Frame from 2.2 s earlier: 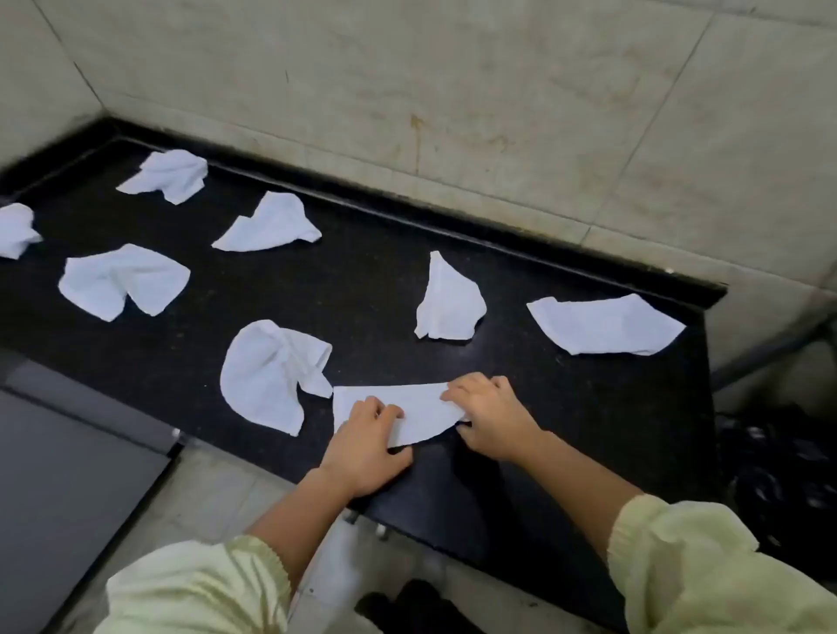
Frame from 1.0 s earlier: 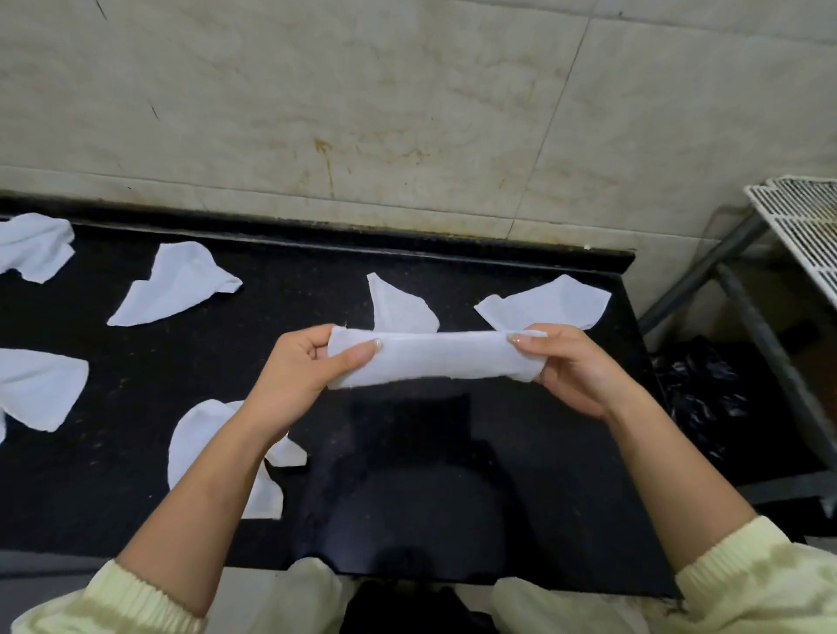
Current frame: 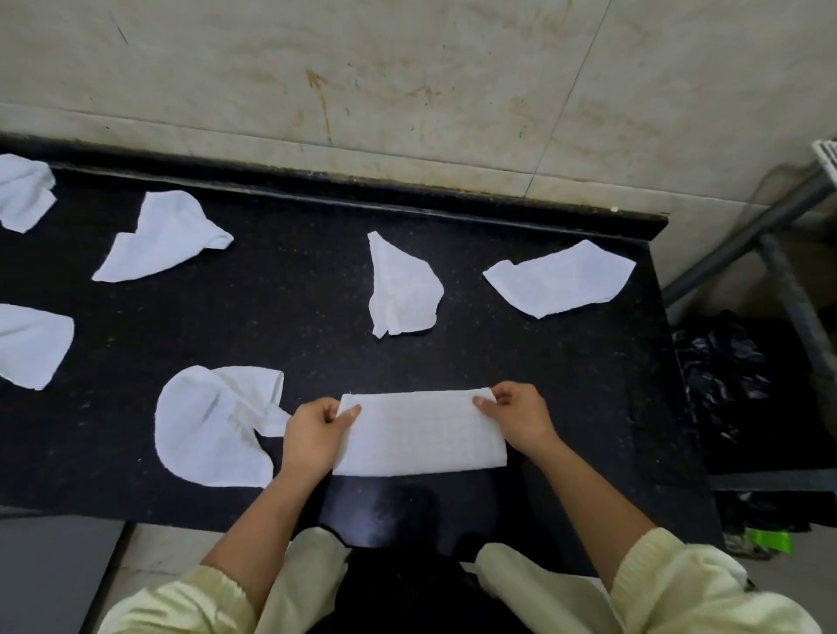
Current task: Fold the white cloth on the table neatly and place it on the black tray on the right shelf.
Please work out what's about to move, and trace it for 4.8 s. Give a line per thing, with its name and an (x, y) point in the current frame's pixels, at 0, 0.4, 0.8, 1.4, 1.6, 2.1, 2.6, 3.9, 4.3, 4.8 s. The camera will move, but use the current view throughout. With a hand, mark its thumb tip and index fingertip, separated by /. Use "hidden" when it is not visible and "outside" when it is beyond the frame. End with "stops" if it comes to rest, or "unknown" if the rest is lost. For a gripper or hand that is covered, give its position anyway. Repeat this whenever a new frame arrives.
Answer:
white cloth: (421, 431) (421, 432) (420, 430) (423, 430) (423, 430) (389, 429) (385, 417) (409, 398) (442, 368) (576, 272)
left hand: (355, 405)/(340, 427) (359, 406)/(339, 393) (387, 441)/(362, 418) (385, 446)/(361, 418) (381, 446)/(360, 420) (343, 447)/(340, 430) (331, 431)/(340, 428) (374, 411)/(383, 416) (402, 371)/(410, 360) (570, 256)/(578, 238)
right hand: (477, 397)/(482, 406) (482, 392)/(491, 386) (470, 423)/(489, 414) (471, 431)/(495, 438) (479, 425)/(489, 431) (388, 415)/(401, 407) (346, 443)/(352, 432) (400, 389)/(394, 375) (464, 378)/(457, 350) (652, 288)/(645, 247)

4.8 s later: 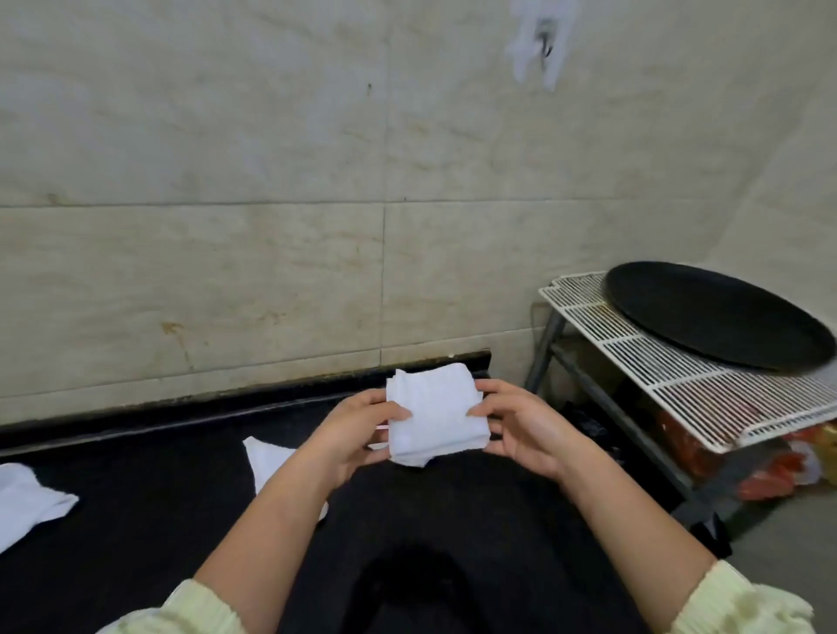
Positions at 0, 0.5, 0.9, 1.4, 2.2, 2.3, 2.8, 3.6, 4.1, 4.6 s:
white cloth: (437, 413) (593, 300) (649, 313) (644, 338) (663, 319) (663, 319) (663, 319) hidden hidden hidden
white cloth: (271, 464) (271, 464) (271, 464) (271, 464) (271, 464) (271, 464) (271, 464) (293, 480) (292, 495) (338, 550)
left hand: (408, 413)/(411, 397) (621, 283)/(616, 273) (688, 294)/(678, 286) (680, 316)/(657, 298) (556, 308)/(552, 301) (517, 325)/(516, 319) (312, 487)/(319, 476) (288, 535)/(287, 505) (263, 536)/(263, 533) (269, 586)/(265, 602)
right hand: (470, 420)/(456, 391) (672, 286)/(657, 271) (725, 290)/(712, 283) (715, 318)/(710, 310) (603, 301)/(596, 295) (564, 319)/(556, 315) (381, 470)/(378, 465) (313, 517)/(320, 500) (335, 505)/(342, 511) (398, 479)/(393, 498)

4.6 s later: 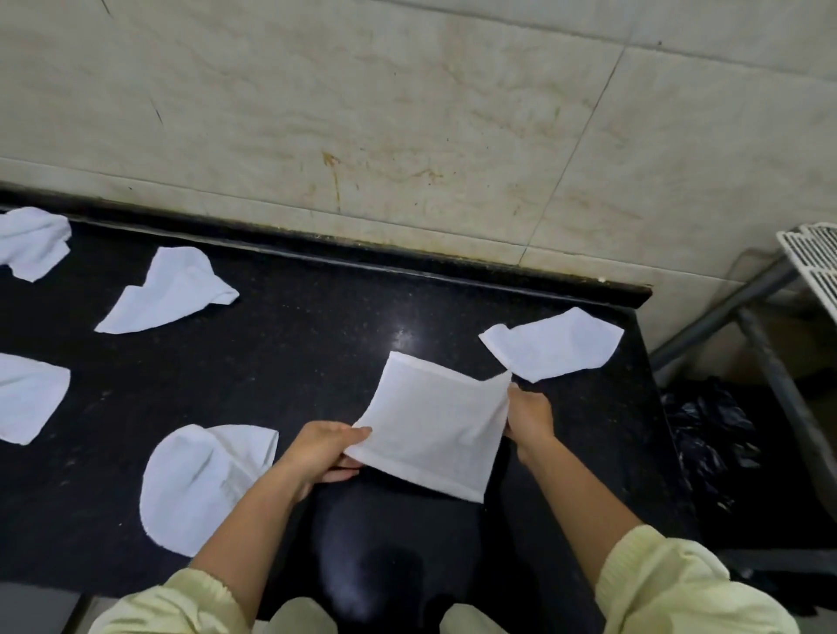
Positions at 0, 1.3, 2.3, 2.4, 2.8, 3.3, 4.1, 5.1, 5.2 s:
white cloth: (432, 426) (444, 434) (440, 419) (440, 419) (438, 415) (438, 419) (431, 415) (403, 410) (403, 410)
left hand: (371, 431)/(366, 442) (385, 477)/(402, 463) (379, 393)/(372, 407) (379, 391)/(371, 405) (394, 406)/(383, 400) (396, 446)/(385, 417) (385, 439)/(382, 411) (366, 422)/(372, 406) (363, 420)/(372, 405)
right hand: (505, 389)/(496, 404) (538, 476)/(518, 462) (506, 400)/(505, 406) (505, 400)/(505, 405) (499, 407)/(501, 404) (499, 432)/(515, 417) (482, 399)/(487, 398) (381, 419)/(383, 411) (378, 420)/(381, 411)

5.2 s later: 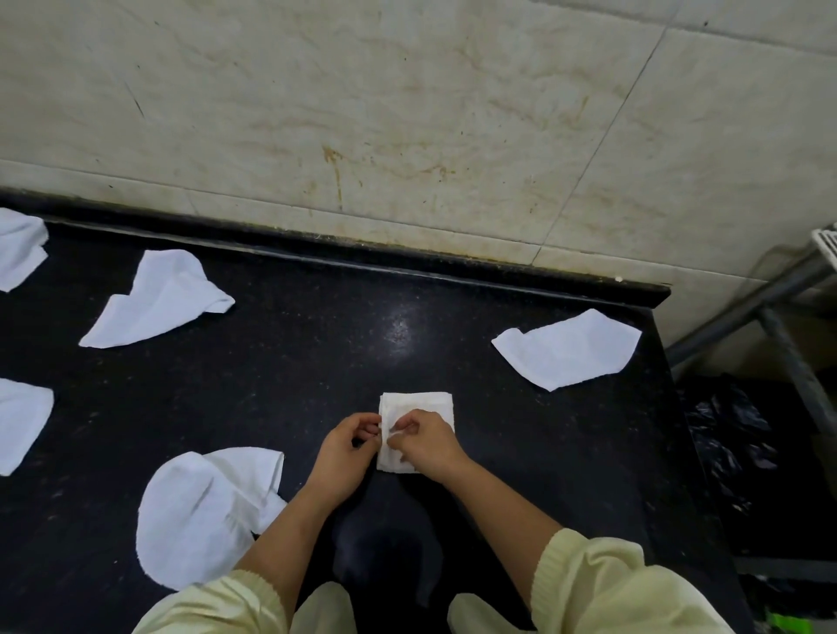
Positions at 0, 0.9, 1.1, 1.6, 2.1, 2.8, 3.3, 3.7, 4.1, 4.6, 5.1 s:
white cloth: (416, 425) (417, 433) (416, 435) (435, 440) (536, 389) outside outside outside outside outside outside
left hand: (374, 437)/(383, 421) (383, 452)/(372, 423) (396, 439)/(381, 444) (405, 461)/(411, 433) (506, 398)/(513, 359) outside outside outside outside outside (695, 281)/(687, 274)
right hand: (390, 437)/(392, 426) (446, 442)/(455, 429) (435, 439)/(442, 440) (461, 446)/(458, 423) (570, 405)/(572, 373) outside outside outside outside outside (795, 298)/(782, 279)

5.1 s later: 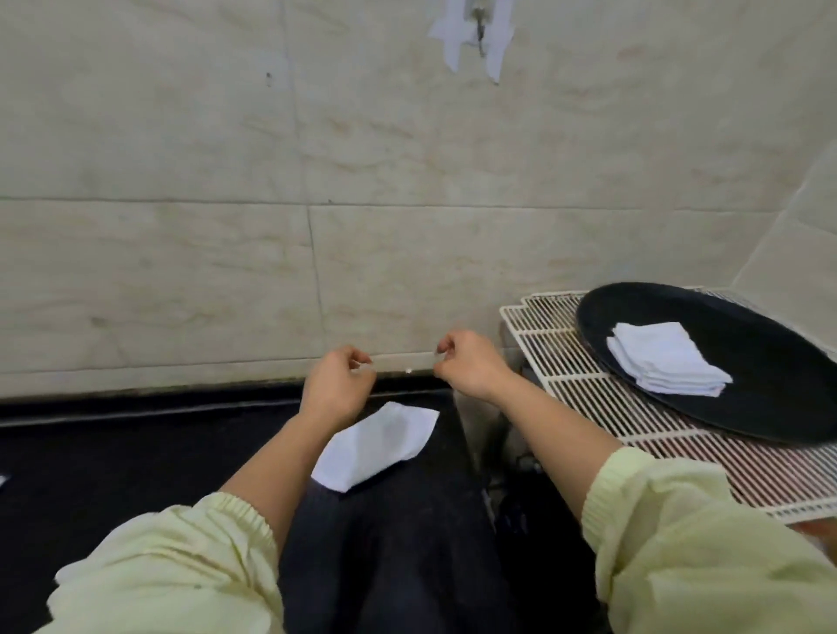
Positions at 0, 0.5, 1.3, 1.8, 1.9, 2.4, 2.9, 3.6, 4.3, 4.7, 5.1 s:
white cloth: (374, 446) (374, 446) (356, 438) (314, 456) (301, 464) (279, 496) (244, 470) (265, 563) (276, 546) stops
left hand: (365, 369)/(368, 364) (274, 484)/(280, 471) (309, 478)/(310, 450) (277, 448)/(276, 451) (263, 443)/(265, 447) (199, 454)/(207, 443) (162, 486)/(151, 490) (184, 625)/outside (195, 533)/(185, 565) (198, 529)/(194, 551) (196, 541)/(181, 538)
right hand: (438, 366)/(437, 353) (352, 483)/(357, 474) (337, 466)/(342, 469) (337, 453)/(342, 452) (342, 447)/(343, 450) (333, 430)/(322, 438) (312, 447)/(311, 441) (335, 552)/(335, 554) (335, 491)/(341, 491) stops

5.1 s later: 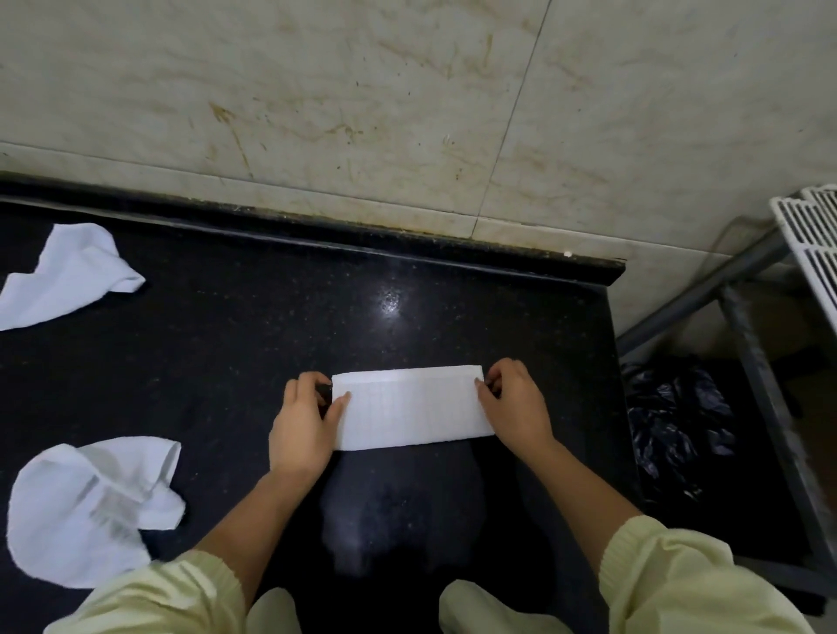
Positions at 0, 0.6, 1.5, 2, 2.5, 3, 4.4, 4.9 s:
white cloth: (411, 408) (409, 409) (407, 410) (389, 411) (364, 403) (364, 404) (392, 424) (495, 377)
left hand: (344, 391)/(327, 383) (364, 445)/(351, 422) (359, 443)/(349, 422) (341, 431)/(340, 410) (326, 414)/(338, 406) (319, 409)/(332, 405) (369, 447)/(380, 417) (460, 386)/(467, 346)
right hand: (480, 377)/(491, 383) (473, 424)/(493, 409) (467, 401)/(475, 404) (434, 389)/(437, 380) (353, 406)/(355, 396) (346, 415)/(341, 410) (419, 428)/(413, 397) (529, 395)/(531, 348)

